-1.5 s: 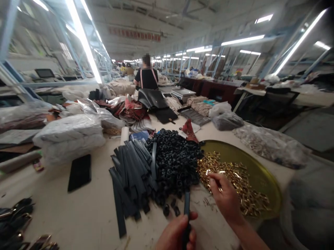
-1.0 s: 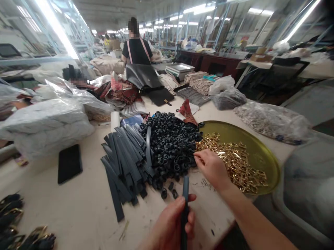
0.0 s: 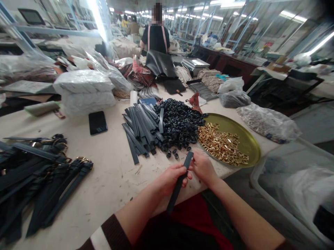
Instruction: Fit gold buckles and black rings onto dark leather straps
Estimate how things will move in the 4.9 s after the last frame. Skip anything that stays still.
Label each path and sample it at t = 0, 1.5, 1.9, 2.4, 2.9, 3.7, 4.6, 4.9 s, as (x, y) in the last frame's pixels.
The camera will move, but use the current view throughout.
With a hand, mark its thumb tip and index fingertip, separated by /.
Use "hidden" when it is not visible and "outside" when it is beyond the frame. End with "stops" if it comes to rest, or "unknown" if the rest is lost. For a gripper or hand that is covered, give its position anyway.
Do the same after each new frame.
dark leather strap: (180, 182) (172, 201) (162, 183) (162, 179) (164, 176) (173, 201) (176, 192) (175, 189)
small black ring: (193, 160) (188, 164) (184, 156) stops
gold buckle: hidden hidden hidden hidden hidden (195, 154) (188, 189) (187, 190)
left hand: (187, 168)/(192, 169) (179, 177)/(181, 175) (171, 163)/(175, 164) (171, 159)/(175, 160) (172, 158)/(175, 159) (178, 180)/(183, 175) (188, 188)/(186, 193) (186, 187)/(185, 190)
right hand: (189, 157)/(187, 155) (190, 167)/(190, 165) (187, 159)/(187, 157) (186, 156)/(185, 156) (210, 138)/(207, 138) (195, 157)/(194, 156) (187, 193)/(184, 180) (187, 201)/(184, 197)

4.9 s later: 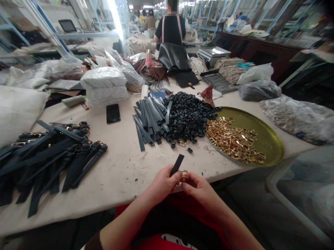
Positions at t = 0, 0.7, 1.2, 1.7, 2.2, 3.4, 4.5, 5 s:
dark leather strap: (172, 174) (174, 177) (178, 178) (181, 185) (182, 180) (184, 183) (119, 140) (157, 164)
gold buckle: (184, 175) (186, 180) (192, 172) (187, 178) (183, 182) (182, 183) (116, 119) (165, 157)
left hand: (182, 173)/(182, 176) (183, 177)/(183, 179) (181, 179)/(181, 188) (183, 185)/(183, 195) (185, 181)/(182, 186) (185, 186)/(179, 190) (118, 118)/(118, 120) (165, 153)/(167, 156)
right hand: (182, 184)/(180, 181) (186, 184)/(183, 173) (193, 174)/(194, 170) (189, 178)/(187, 175) (186, 179)/(184, 183) (185, 184)/(188, 187) unknown

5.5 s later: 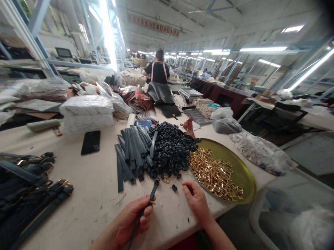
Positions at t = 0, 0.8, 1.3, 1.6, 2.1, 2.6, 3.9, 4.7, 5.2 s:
dark leather strap: (143, 212) (139, 231) (138, 237) (139, 239) (142, 243) (155, 221) (150, 241) outside outside
gold buckle: (152, 202) (151, 207) (151, 206) (152, 207) (153, 210) hidden (164, 232) (179, 247) hidden
small black ring: hidden hidden hidden (184, 176) (165, 203) (165, 213) (163, 241) outside outside
left hand: (150, 197)/(154, 200) (152, 203)/(156, 202) (153, 211)/(157, 202) (151, 214)/(159, 200) (152, 214)/(160, 205) (158, 224)/(157, 236) (161, 237)/(156, 226) outside/(165, 247) outside/(167, 243)
right hand: (186, 186)/(183, 185) (195, 170)/(195, 174) (186, 174)/(186, 173) (185, 178)/(186, 179) (164, 204)/(166, 203) (167, 213)/(166, 215) (164, 237)/(160, 244) outside (168, 244)/(169, 245)

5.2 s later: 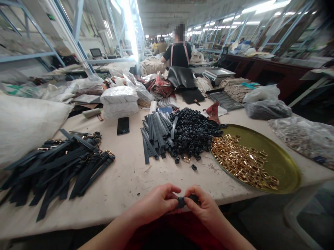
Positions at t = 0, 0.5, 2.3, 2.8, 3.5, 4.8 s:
dark leather strap: (177, 201) (182, 207) hidden hidden (179, 196) (159, 185)
small black ring: (181, 201) (184, 206) hidden hidden (181, 194) (174, 178)
left hand: (180, 203)/(184, 197) (182, 212)/(184, 217) unknown
right hand: (185, 198)/(186, 199) (187, 208)/(187, 209) unknown

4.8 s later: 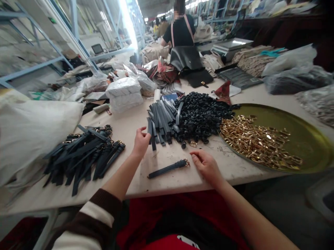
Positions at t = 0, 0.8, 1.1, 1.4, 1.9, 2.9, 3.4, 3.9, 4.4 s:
dark leather strap: (153, 138) (169, 176) (183, 174) (180, 194) (179, 194) (168, 200) (173, 195) (174, 201) (179, 184)
small black ring: hidden hidden hidden hidden (193, 143) (187, 166) (189, 169) (182, 172) (192, 167)
left hand: (150, 136)/(148, 129) (188, 184)/(190, 178) (184, 179)/(187, 182) (188, 181)/(191, 170) (186, 180)/(189, 167) (181, 179)/(186, 175) (187, 175)/(190, 168) (187, 175)/(189, 175) (185, 175)/(190, 179)
right hand: (194, 156)/(191, 155) (200, 177)/(199, 183) (207, 160)/(205, 161) (209, 142)/(207, 141) (194, 140)/(195, 141) (190, 165)/(184, 163) (189, 165)/(187, 162) (185, 174)/(185, 171) (190, 169)/(190, 168)

